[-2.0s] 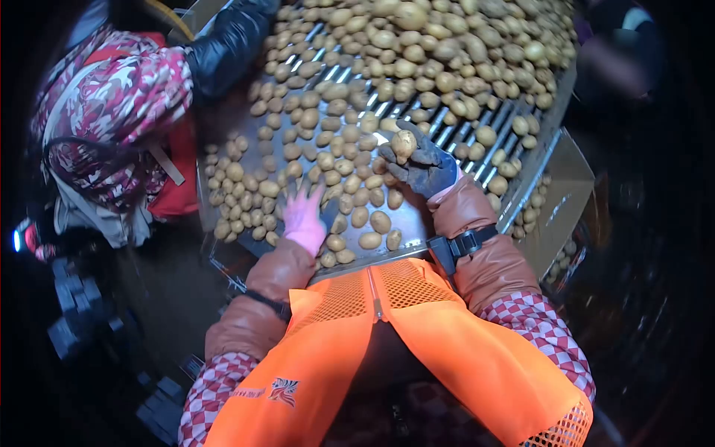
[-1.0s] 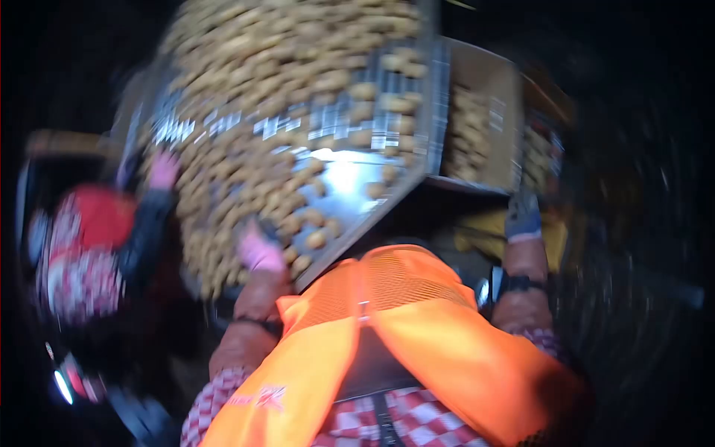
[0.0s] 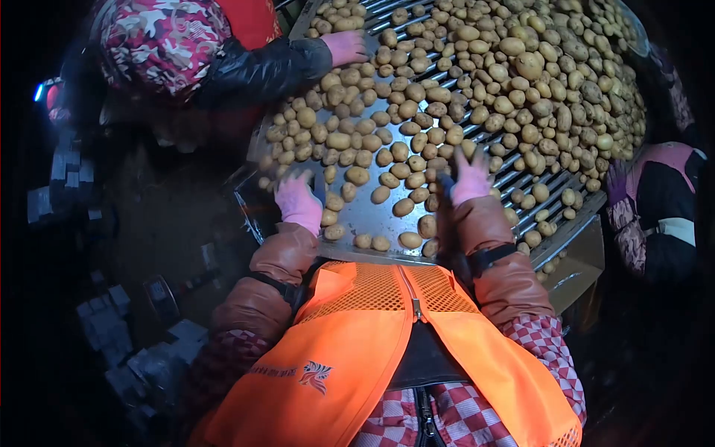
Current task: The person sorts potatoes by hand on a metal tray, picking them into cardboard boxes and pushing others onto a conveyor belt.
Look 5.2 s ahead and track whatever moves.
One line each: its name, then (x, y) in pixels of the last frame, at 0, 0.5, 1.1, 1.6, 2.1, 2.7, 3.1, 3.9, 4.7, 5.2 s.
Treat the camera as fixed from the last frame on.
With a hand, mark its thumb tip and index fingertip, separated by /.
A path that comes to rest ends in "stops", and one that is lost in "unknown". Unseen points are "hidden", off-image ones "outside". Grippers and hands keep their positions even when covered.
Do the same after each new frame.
oblong tan potato: hidden hidden (406, 81) (533, 199) hidden hidden hidden hidden hidden hidden
left hand: (314, 184)/(310, 171) (395, 155)/(399, 134) (329, 184)/(336, 174) (374, 160)/(377, 136) (404, 206)/(416, 191) (349, 161)/(350, 145) (362, 192)/(371, 173) (431, 167)/(434, 143) (364, 175)/(375, 162) (416, 128)/(418, 119)
right hand: (440, 176)/(457, 147) (416, 210)/(405, 203) (405, 108)/(401, 95) (547, 198)/(532, 185) (535, 256)/(538, 241) (434, 216)/(428, 206) (458, 195)/(461, 179) (401, 207)/(398, 210) (438, 191)/(437, 181) (417, 204)/(418, 193)

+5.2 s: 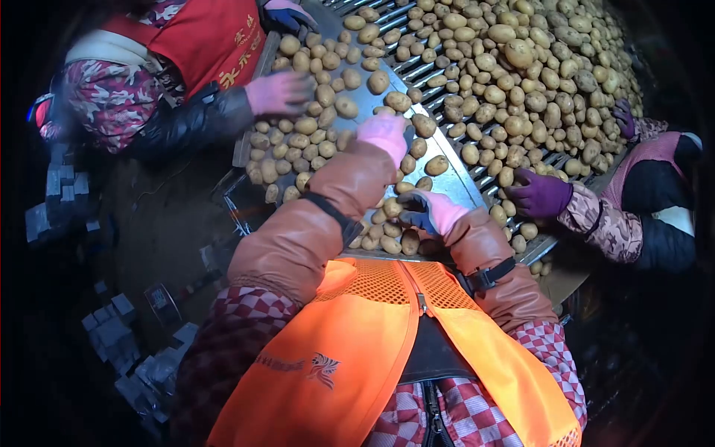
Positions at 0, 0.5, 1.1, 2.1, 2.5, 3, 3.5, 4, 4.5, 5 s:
left hand: (399, 134)/(401, 121) (407, 181)/(412, 166) (360, 111)/(342, 110) (372, 224)/(385, 209) (303, 190)/(307, 174) (404, 116)/(414, 103) (398, 145)/(391, 117) (424, 205)/(420, 193) (393, 164)/(386, 132) (375, 207)/(367, 177)
right hand: (404, 217)/(405, 202) (432, 202)/(427, 184) (554, 285)/(548, 264) (529, 236)/(514, 223) (455, 154)/(471, 130) (434, 204)/(432, 194) (456, 202)/(443, 190) (564, 262)/(555, 250) (513, 210)/(526, 203) (560, 259)/(550, 246)

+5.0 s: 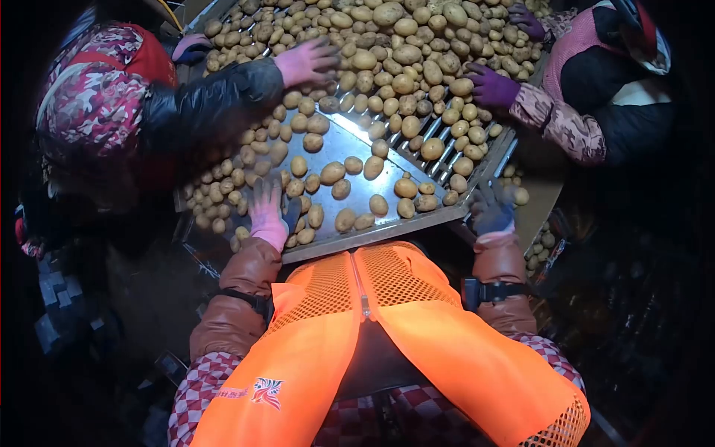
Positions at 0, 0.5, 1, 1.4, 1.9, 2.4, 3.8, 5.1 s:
left hand: (296, 203)/(278, 178) (292, 204)/(276, 181) (297, 197)/(281, 172) (240, 209)/(234, 188) (302, 154)/(299, 132) (315, 204)/(323, 187) (309, 135)/(310, 130) (381, 171)/(385, 146)
right hand: (505, 180)/(492, 173) (498, 177)/(474, 167) (395, 102)/(401, 67) (383, 125)/(387, 98) (465, 172)/(461, 159) (420, 174)/(426, 162) (402, 54)/(409, 44) (560, 235)/(558, 230)

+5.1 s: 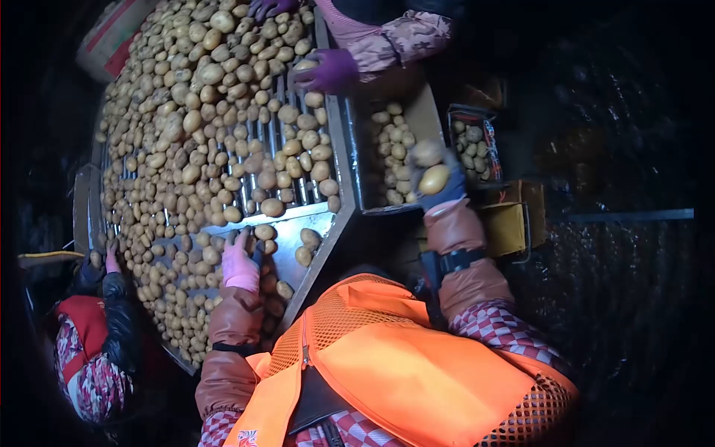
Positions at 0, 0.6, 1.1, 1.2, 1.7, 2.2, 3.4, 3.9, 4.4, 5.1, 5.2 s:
large round potato: hidden (274, 224) (364, 180) (376, 178) hidden hidden hidden hidden hidden hidden hidden
oval tan potato: hidden hidden hidden hidden hidden hidden hidden hidden (252, 264) (312, 223) (322, 217)
left hand: (259, 245)/(247, 227) (286, 228)/(265, 201) (255, 260)/(238, 245) (257, 258)/(240, 244) (257, 258)/(242, 242) (237, 333)/(224, 329) (232, 352)/(226, 350) (203, 303)/(203, 300) (196, 261)/(188, 250) (168, 272)/(156, 260) (173, 276)/(157, 263)
right hand: (424, 152)/(421, 147) (331, 179)/(321, 179) (388, 155)/(363, 156) (393, 156)/(373, 158) (414, 168)/(401, 162) (300, 218)/(295, 220) (232, 253)/(231, 245) (234, 254)/(234, 247) (231, 251)/(240, 264) (314, 213)/(303, 211) (323, 218)/(313, 203)

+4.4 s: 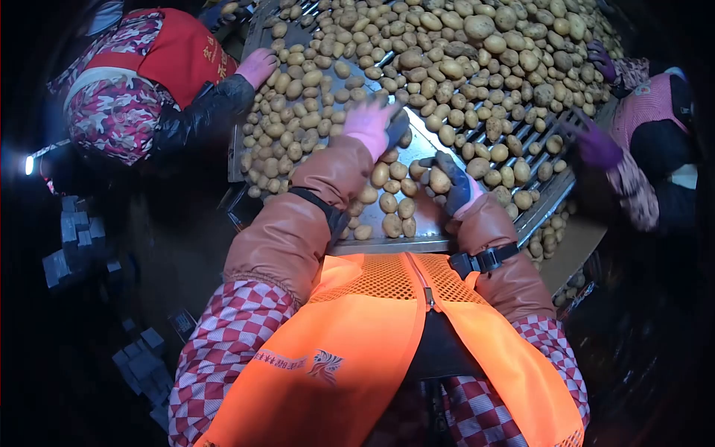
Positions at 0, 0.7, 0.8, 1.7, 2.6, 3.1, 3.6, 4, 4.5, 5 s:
oval tan potato: (439, 179) (497, 206) (513, 214) hidden hidden hidden hidden hidden hidden hidden
left hand: (399, 122)/(399, 106) (334, 92)/(333, 73) (339, 100)/(333, 75) (513, 267)/(525, 247) (376, 199)/(378, 176) (355, 200)/(354, 189) (286, 192)/(287, 176) (313, 169)/(319, 152) (378, 179)/(379, 175) (411, 135)/(413, 114)
right hand: (443, 154)/(423, 165) (510, 204)/(497, 192) (520, 217)/(513, 198) (486, 264)/(512, 242) (540, 253)/(529, 242) (417, 201)/(423, 189) (453, 156)/(467, 130) (414, 177)/(411, 168) (466, 108)/(483, 91) (432, 140)/(414, 136)

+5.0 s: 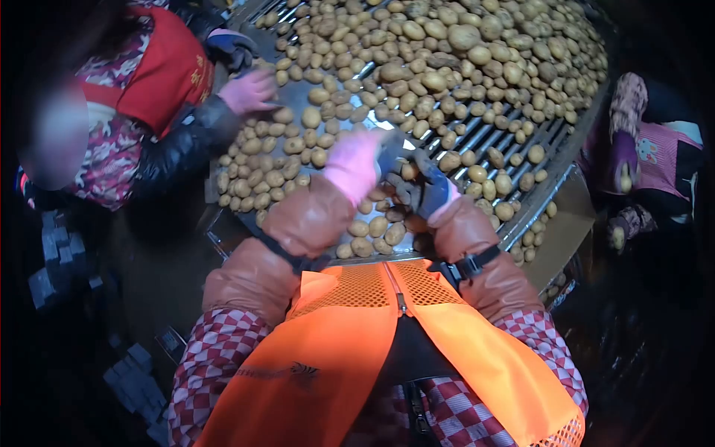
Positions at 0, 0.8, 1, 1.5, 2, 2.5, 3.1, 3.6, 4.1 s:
handful of small potatoes: (409, 171) (485, 185) (498, 188) (531, 196) (489, 211) (445, 226) (451, 262) hidden hidden
left hand: (392, 152)/(393, 130) (375, 126)/(385, 109) (390, 103)/(386, 91) (379, 182)/(376, 166) (324, 192)/(328, 180) (395, 169)/(394, 160) (424, 218)/(424, 198) (351, 204)/(352, 190) (312, 238)/(312, 227)
right hand: (414, 157)/(395, 153) (441, 136)/(449, 122) (426, 158)/(439, 142) (544, 183)/(531, 172) (463, 168)/(465, 158) (456, 204)/(436, 209) (456, 241)/(440, 235) (522, 288)/(520, 284) (383, 227)/(377, 218)

